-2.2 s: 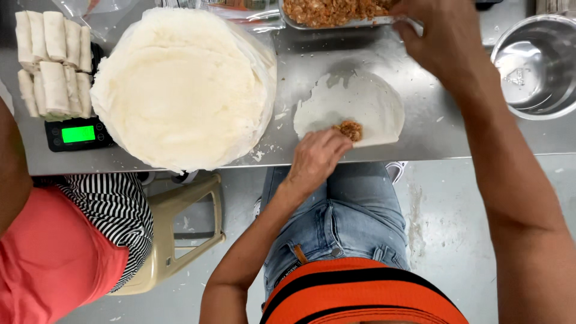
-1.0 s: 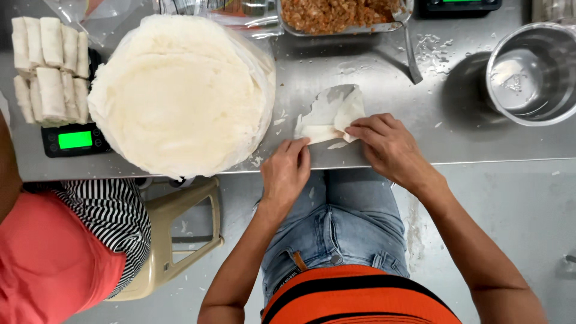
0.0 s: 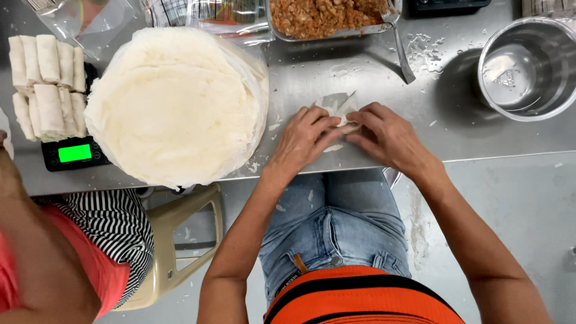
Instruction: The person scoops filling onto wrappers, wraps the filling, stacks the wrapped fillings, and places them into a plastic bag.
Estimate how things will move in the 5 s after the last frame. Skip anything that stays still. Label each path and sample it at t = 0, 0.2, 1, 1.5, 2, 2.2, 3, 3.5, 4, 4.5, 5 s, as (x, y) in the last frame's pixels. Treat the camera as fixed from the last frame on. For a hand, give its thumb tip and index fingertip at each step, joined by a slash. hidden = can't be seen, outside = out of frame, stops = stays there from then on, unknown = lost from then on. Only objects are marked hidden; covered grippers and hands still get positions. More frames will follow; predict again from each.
metal fork: (398, 43) (398, 43) (398, 43) (398, 43) (398, 43) (398, 43) (398, 43) (398, 43) outside (378, 14) (378, 14)
thin spring roll wrapper: (342, 117) (341, 117) (337, 110) (335, 106) (348, 129) (349, 126) outside outside outside hidden hidden
thin spring roll wrapper: hidden hidden hidden hidden hidden hidden hidden hidden (305, 134) (353, 114) (376, 111)
left hand: (336, 130)/(338, 123) (339, 129)/(336, 123) (337, 119)/(336, 111) (332, 108)/(334, 99) (333, 125)/(341, 103) (348, 131)/(355, 111) (260, 105)/(250, 87) (239, 138)/(230, 112) (258, 141)/(270, 118) (294, 136)/(294, 109) (334, 133)/(328, 108)
right hand: (350, 130)/(347, 120) (350, 124)/(345, 119) (346, 114)/(343, 107) (345, 104)/(338, 99) (350, 137)/(346, 115) (358, 130)/(349, 115) outside (416, 32)/(418, 23) (373, 0)/outside (422, 144)/(397, 148) (337, 143)/(342, 129)

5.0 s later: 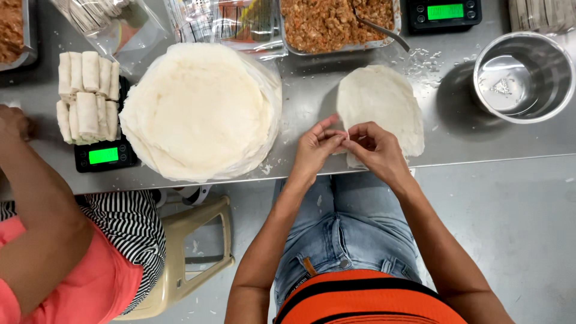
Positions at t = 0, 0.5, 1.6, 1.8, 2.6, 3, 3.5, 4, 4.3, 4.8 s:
metal fork: (378, 28) (378, 28) (378, 28) (378, 28) (378, 28) (378, 28) (378, 28) (378, 28) (378, 28) outside
thin spring roll wrapper: (381, 115) (378, 116) (366, 126) (353, 138) (353, 130) (388, 104) (358, 125) (356, 124) (361, 125) (363, 127)
thin spring roll wrapper: hidden hidden hidden hidden (317, 134) (198, 109) stops
left hand: (342, 137)/(336, 114) (346, 145)/(339, 123) (338, 148)/(348, 120) (329, 131)/(337, 109) (308, 119)/(317, 97) (164, 110)/(151, 102) (335, 145)/(340, 134) (356, 133)/(340, 104) (354, 135)/(339, 103) (359, 138)/(342, 104)
right hand: (345, 145)/(350, 132) (352, 145)/(351, 139) (378, 117)/(365, 100) (365, 129)/(352, 115) (368, 103)/(377, 96) (416, 83)/(448, 97) (459, 107)/(451, 89) (370, 114)/(375, 92) (343, 105)/(347, 87) (433, 10)/(418, 3)

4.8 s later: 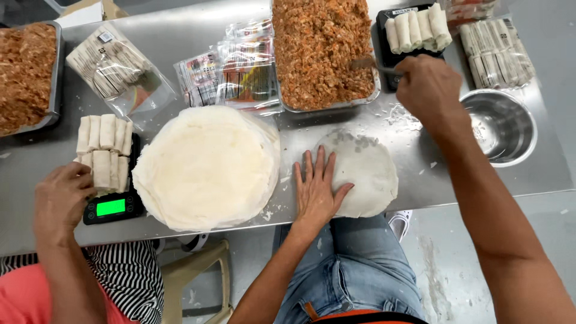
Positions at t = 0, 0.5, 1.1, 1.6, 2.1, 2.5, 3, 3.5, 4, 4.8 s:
metal fork: (380, 68) (383, 92) (382, 182) (378, 100) stops
thin spring roll wrapper: (356, 174) (356, 174) (356, 174) (350, 162) (348, 159) (343, 158) (348, 164) (349, 161) stops
left hand: (352, 183)/(334, 152) (352, 186)/(331, 153) (350, 206)/(334, 170) (341, 179)/(342, 175) (344, 184)/(347, 178) (355, 192)/(359, 176) (342, 187)/(347, 177) (345, 172)/(347, 166) (343, 160)/(345, 157) (344, 165)/(343, 159)
right hand: (405, 74)/(392, 68) (406, 101)/(394, 97) (400, 181)/(395, 180) (363, 117)/(356, 117) (369, 183)/(371, 180) (374, 184)/(371, 172) (358, 192)/(350, 182) (360, 169)/(357, 165) (357, 160)/(356, 154) (366, 161)/(363, 155)

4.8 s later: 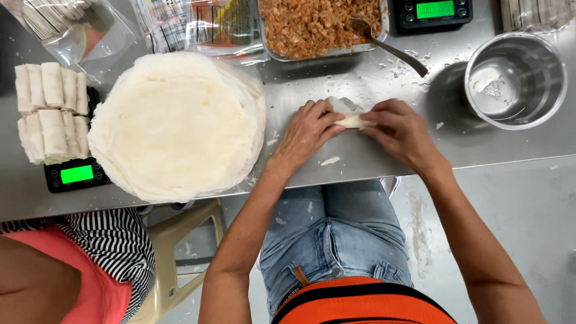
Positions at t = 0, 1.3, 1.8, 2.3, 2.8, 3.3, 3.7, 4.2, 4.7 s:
thin spring roll wrapper: (351, 119) (352, 123) (398, 87) outside outside hidden hidden hidden hidden
thin spring roll wrapper: (176, 126) (176, 126) (176, 126) (180, 128) (363, 216) (388, 117) (368, 117) (363, 109) (367, 106)
left hand: (342, 126)/(341, 119) (337, 126)/(346, 94) (362, 126)/(361, 92) (246, 165)/(232, 135) (349, 188)/(352, 161) (338, 140)/(348, 123) (336, 121)/(345, 111) (406, 106)/(408, 76) (409, 140)/(407, 106)
right hand: (367, 122)/(365, 115) (344, 130)/(340, 113) (400, 96)/(401, 78) outside (373, 189)/(359, 147) (379, 184)/(373, 153) (384, 104)/(388, 87) (413, 97)/(408, 78) (404, 88)/(409, 63)

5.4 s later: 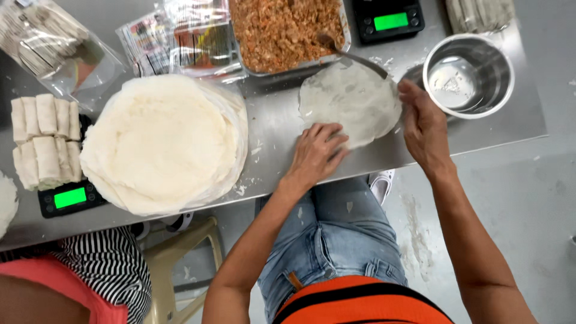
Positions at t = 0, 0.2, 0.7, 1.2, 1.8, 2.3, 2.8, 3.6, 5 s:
metal fork: (353, 58) (353, 58) (353, 58) (353, 23) (343, 63) (323, 53) (356, 133) (367, 119) (343, 90)
thin spring roll wrapper: (349, 103) (348, 103) (326, 115) (322, 127) stops
left hand: (346, 151)/(345, 139) (349, 130)/(349, 127) (339, 159)/(332, 138) (343, 170)/(329, 134) (316, 126)/(303, 119) (325, 153)/(309, 127) (327, 159)/(301, 119) (314, 161)/(295, 146) (309, 165)/(293, 154)
right hand: (406, 105)/(401, 79) (366, 140)/(364, 107) (383, 112)/(353, 111) (377, 35)/(365, 31) (357, 63)/(353, 58) (333, 58)/(330, 47) (380, 139)/(373, 133) (391, 122)/(381, 119) (363, 99)/(353, 94)

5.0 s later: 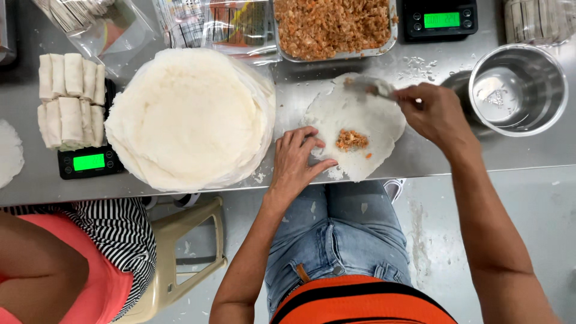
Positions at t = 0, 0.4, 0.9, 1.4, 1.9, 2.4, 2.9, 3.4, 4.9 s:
metal fork: (383, 90) (385, 88) (405, 108) (404, 51) stops
thin spring roll wrapper: (354, 126) (354, 126) (353, 126) (354, 113) (356, 116) (360, 108) (353, 109) (340, 110) (354, 115)
left hand: (335, 163)/(321, 149) (336, 164)/(321, 150) (338, 171)/(332, 153) (347, 125)/(344, 124) (348, 157)/(344, 130) (342, 122)/(347, 118) (359, 142)/(359, 134) (315, 145)/(318, 129) (352, 125)/(353, 118)
right hand: (403, 102)/(393, 95) (402, 96)/(396, 87) (426, 118)/(414, 107) (376, 106)/(367, 103) (368, 136)/(360, 127) (361, 129)/(353, 123) (374, 139)/(384, 136) (365, 145)/(351, 133) (364, 125)/(362, 118)

